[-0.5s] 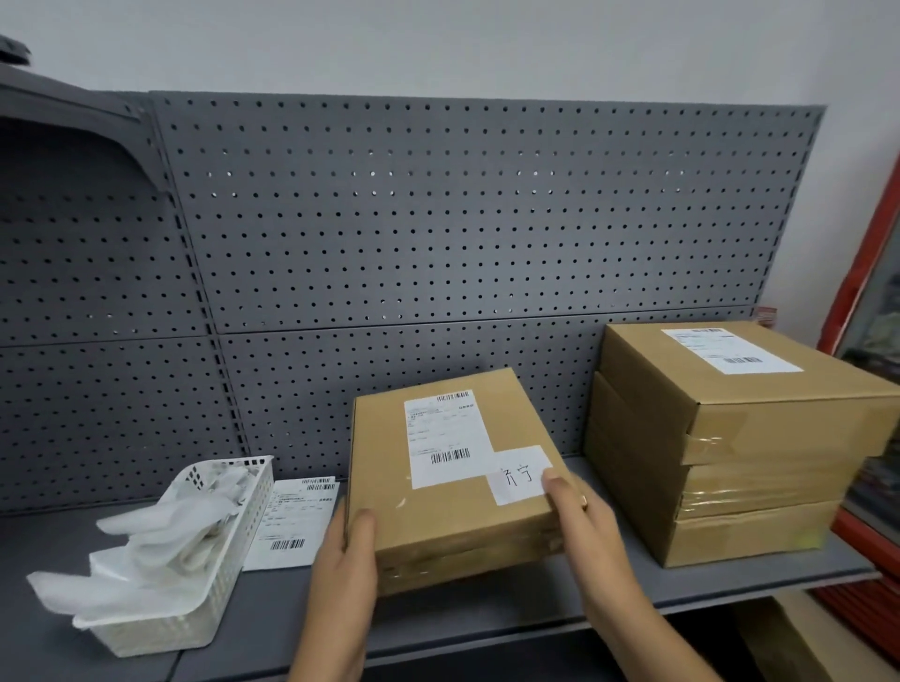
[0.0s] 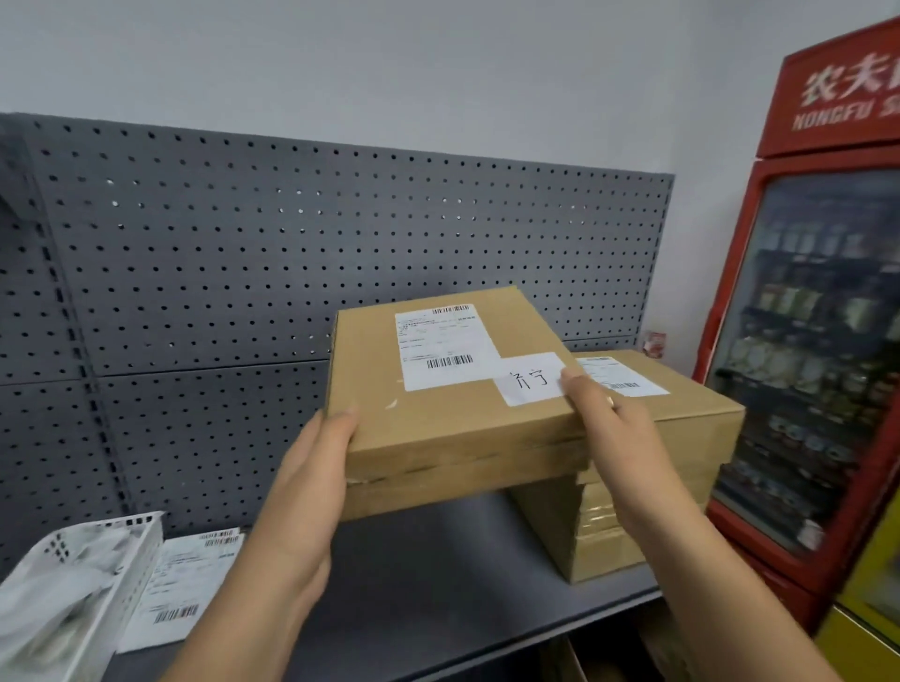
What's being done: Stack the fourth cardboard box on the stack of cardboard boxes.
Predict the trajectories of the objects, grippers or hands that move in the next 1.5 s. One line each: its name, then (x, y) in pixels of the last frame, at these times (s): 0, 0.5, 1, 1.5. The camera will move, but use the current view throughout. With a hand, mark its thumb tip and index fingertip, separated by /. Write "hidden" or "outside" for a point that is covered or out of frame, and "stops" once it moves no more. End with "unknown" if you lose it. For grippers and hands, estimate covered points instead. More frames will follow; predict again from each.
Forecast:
labeled brown cardboard box: (457, 394) (636, 338) (642, 355) (640, 356)
left hand: (356, 411)/(385, 406) (593, 329)/(551, 324) (607, 326)/(553, 349) (602, 330)/(549, 347)
right hand: (569, 373)/(554, 412) (750, 318)/(725, 322) (740, 320)/(721, 338) (767, 305)/(736, 336)

